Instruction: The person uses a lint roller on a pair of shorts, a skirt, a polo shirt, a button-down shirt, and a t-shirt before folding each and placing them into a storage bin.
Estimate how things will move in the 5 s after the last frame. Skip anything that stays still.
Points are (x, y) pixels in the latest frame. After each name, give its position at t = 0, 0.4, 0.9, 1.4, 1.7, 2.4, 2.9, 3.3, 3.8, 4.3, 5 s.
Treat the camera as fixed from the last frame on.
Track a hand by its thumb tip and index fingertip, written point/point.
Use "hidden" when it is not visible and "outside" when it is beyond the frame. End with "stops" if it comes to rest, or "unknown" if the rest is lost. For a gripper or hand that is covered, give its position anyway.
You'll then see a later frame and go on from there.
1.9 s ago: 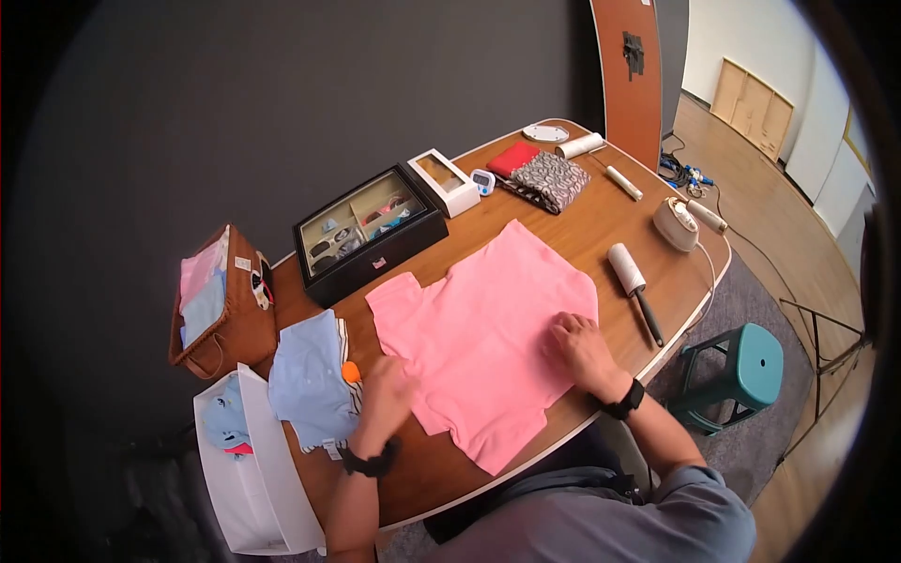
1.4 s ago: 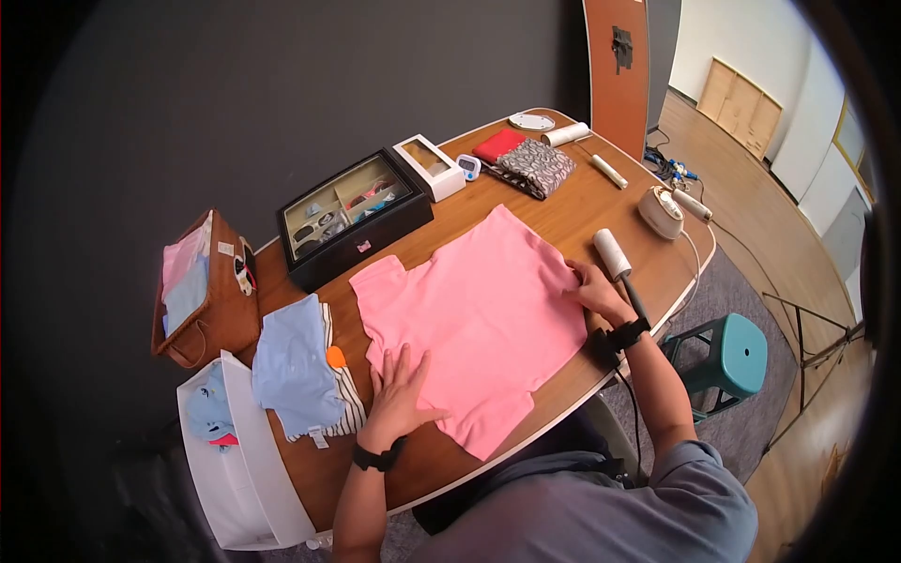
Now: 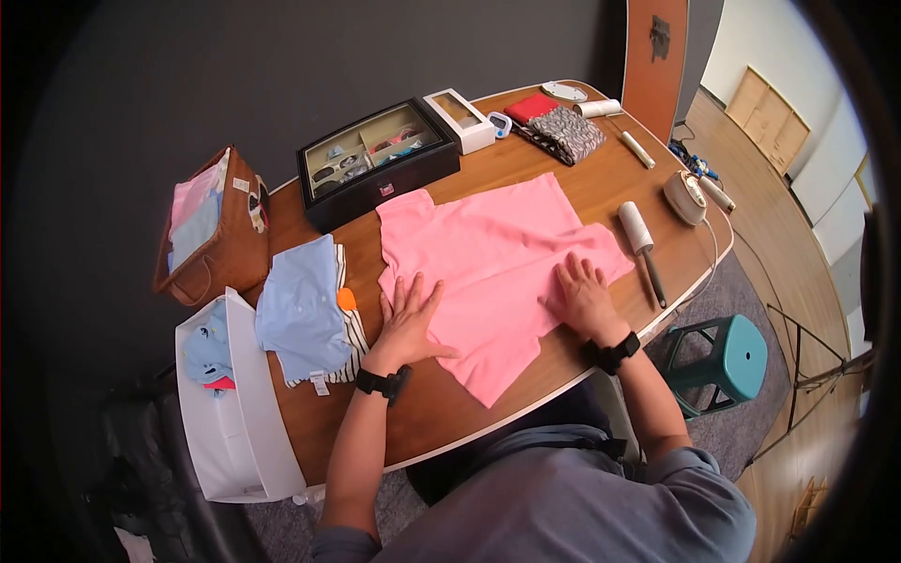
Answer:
lint roller with dark gray handle: (642, 246) (642, 246) (642, 246) (641, 239) (642, 240) (596, 275) (520, 318) (635, 257) (563, 321) (531, 306) (635, 291)
left hand: (452, 358)/(439, 282) (456, 357)/(439, 281) (457, 356)/(440, 282) (453, 361)/(438, 284) (449, 367)/(436, 285) (437, 372)/(419, 279) (435, 373)/(420, 281) unknown
right hand: (555, 300)/(567, 270) (505, 368)/(519, 342) (501, 361)/(504, 340) (635, 288)/(652, 279) (636, 275)/(644, 278) (597, 323)/(610, 322) (539, 367)/(553, 359) (631, 297)/(640, 298) (570, 368)/(581, 369) (551, 364)/(563, 356) (639, 328)/(647, 338)

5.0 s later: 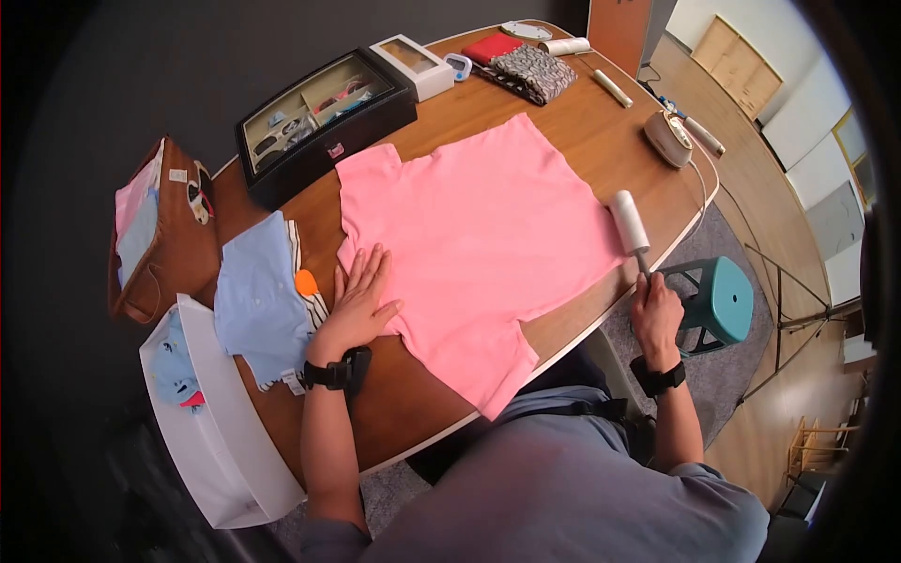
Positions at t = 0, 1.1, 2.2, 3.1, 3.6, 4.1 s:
lint roller with dark gray handle: (636, 243) (518, 401) (572, 167) (591, 172) (423, 207) (530, 125)
left hand: (401, 308)/(385, 252) (413, 325)/(376, 249) unknown
right hand: (636, 281)/(645, 291) (556, 397)/(585, 380) (575, 196)/(586, 208) (598, 205)/(610, 218) (470, 228)/(477, 227) (539, 158)/(556, 169)

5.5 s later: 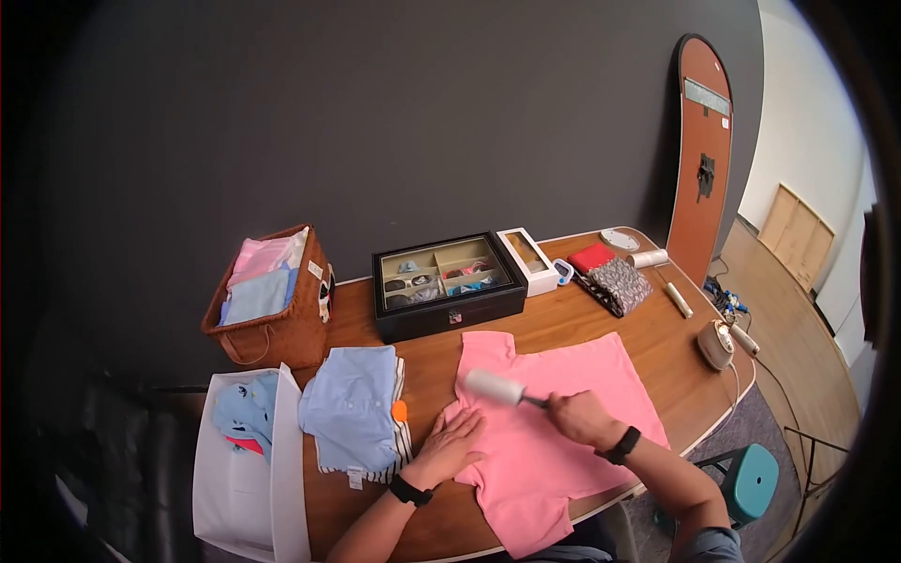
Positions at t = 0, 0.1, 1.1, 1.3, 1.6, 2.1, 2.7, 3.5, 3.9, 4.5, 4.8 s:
lint roller with dark gray handle: (512, 394) (496, 405) (507, 339) (507, 338) (508, 336) (493, 368) (495, 454) (517, 414) (607, 380) (502, 416) (616, 352)
right hand: (551, 411)/(560, 406) (536, 415)/(546, 408) (525, 357)/(540, 354) (525, 355)/(542, 352) (527, 358)/(541, 355) (524, 387)/(537, 385) (533, 465)/(547, 458) (552, 441)/(560, 438) (614, 412)/(618, 416) (531, 443)/(537, 442) (616, 383)/(619, 386)

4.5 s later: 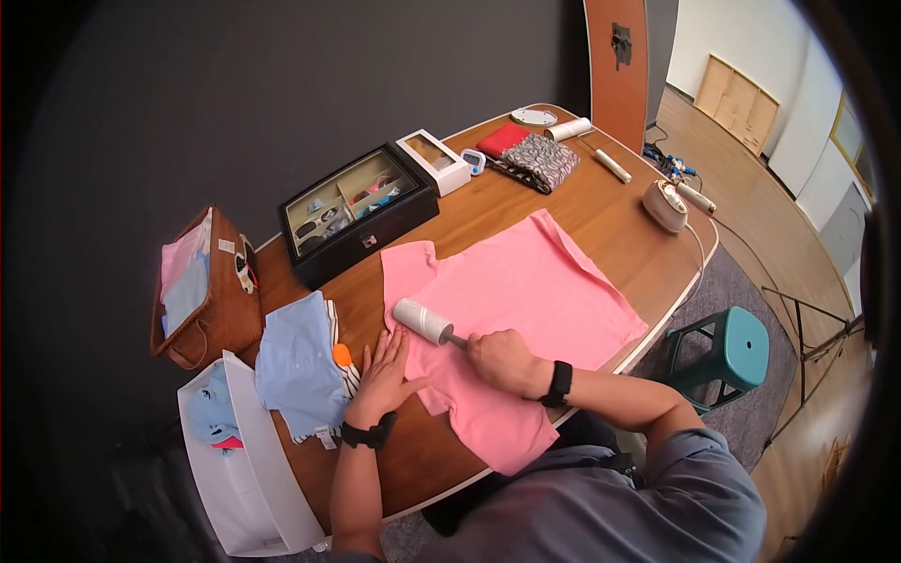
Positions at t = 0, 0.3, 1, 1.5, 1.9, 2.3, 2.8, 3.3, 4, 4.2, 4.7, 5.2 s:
lint roller with dark gray handle: (439, 331) (550, 232) (472, 373) (646, 269) (517, 356) (617, 296) (500, 390) (626, 305) (649, 297) (649, 275) (619, 263) (619, 263)
right hand: (479, 351)/(486, 348) (559, 264)/(564, 268) (505, 404)/(516, 399) (640, 298)/(650, 313) (532, 398)/(552, 394) (619, 334)/(631, 343) (523, 421)/(543, 416) (634, 344)/(645, 358) (658, 323)/(667, 340) (657, 298)/(667, 315) (620, 309)/(633, 299) (549, 344)/(558, 305)

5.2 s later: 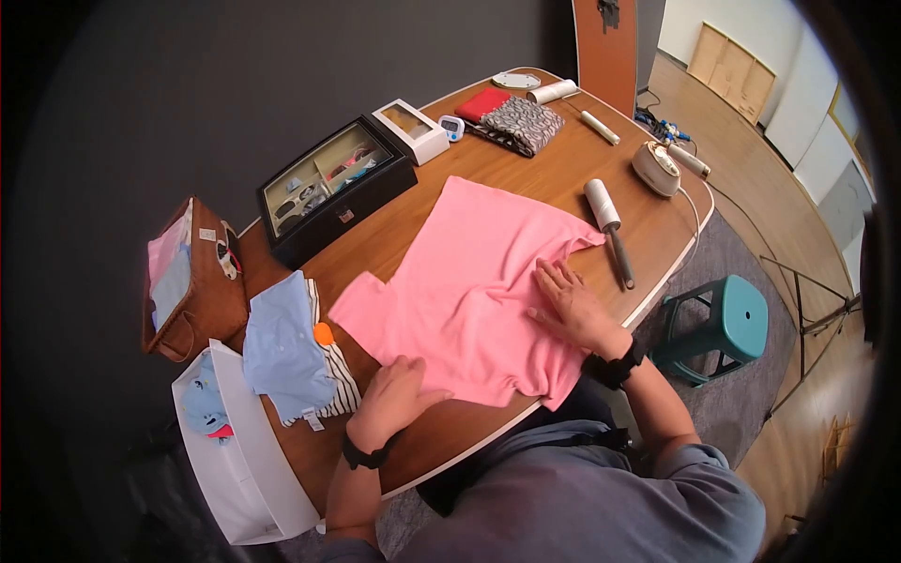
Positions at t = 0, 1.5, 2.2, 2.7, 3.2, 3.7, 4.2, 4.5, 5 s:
left hand: (444, 390)/(416, 365) (339, 321)/(332, 326) (372, 354)/(384, 337) (374, 376)/(393, 356) (384, 387)/(397, 376) (383, 385)/(390, 377) (385, 386)/(391, 377) (385, 386)/(391, 378) (386, 393)/(392, 381)
right hand: (534, 315)/(542, 274) (584, 332)/(595, 321) (541, 358)/(525, 336) (542, 380)/(533, 369) (529, 401)/(545, 381) (527, 392)/(529, 375) (556, 388)/(567, 378) (530, 317)/(538, 310) (571, 354)/(560, 337)

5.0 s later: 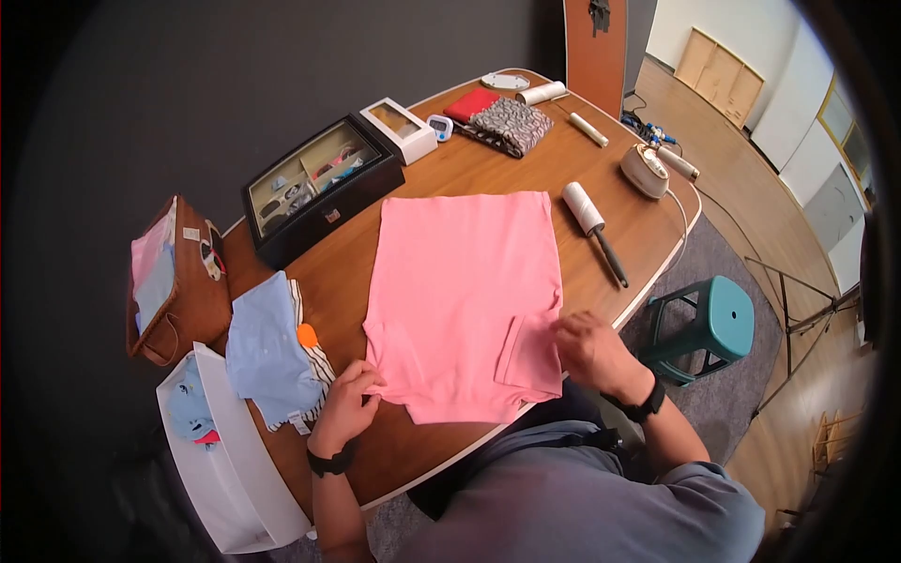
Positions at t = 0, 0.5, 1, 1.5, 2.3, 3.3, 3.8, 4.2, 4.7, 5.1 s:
pink polo shirt: (465, 307) (465, 335) (446, 303) (440, 294) (418, 355) (248, 403) (194, 465) (217, 472) (215, 458) (210, 457)
left hand: (375, 397)/(382, 384) (391, 440)/(398, 430) (336, 327)/(338, 342) (360, 315)/(340, 301) (393, 356)/(346, 343) (204, 462)/(187, 445) (178, 511)/(172, 505) (231, 518)/(213, 517) (282, 506)/(278, 493) (281, 514)/(277, 497)
right hand: (563, 355)/(551, 338) (576, 408)/(566, 400) (522, 252)/(529, 262) (510, 242)/(516, 226) (440, 298)/(416, 291) (239, 341)/(228, 333) (135, 422)/(128, 410) (180, 421)/(171, 404) (354, 327)/(353, 317) (430, 260)/(434, 270)

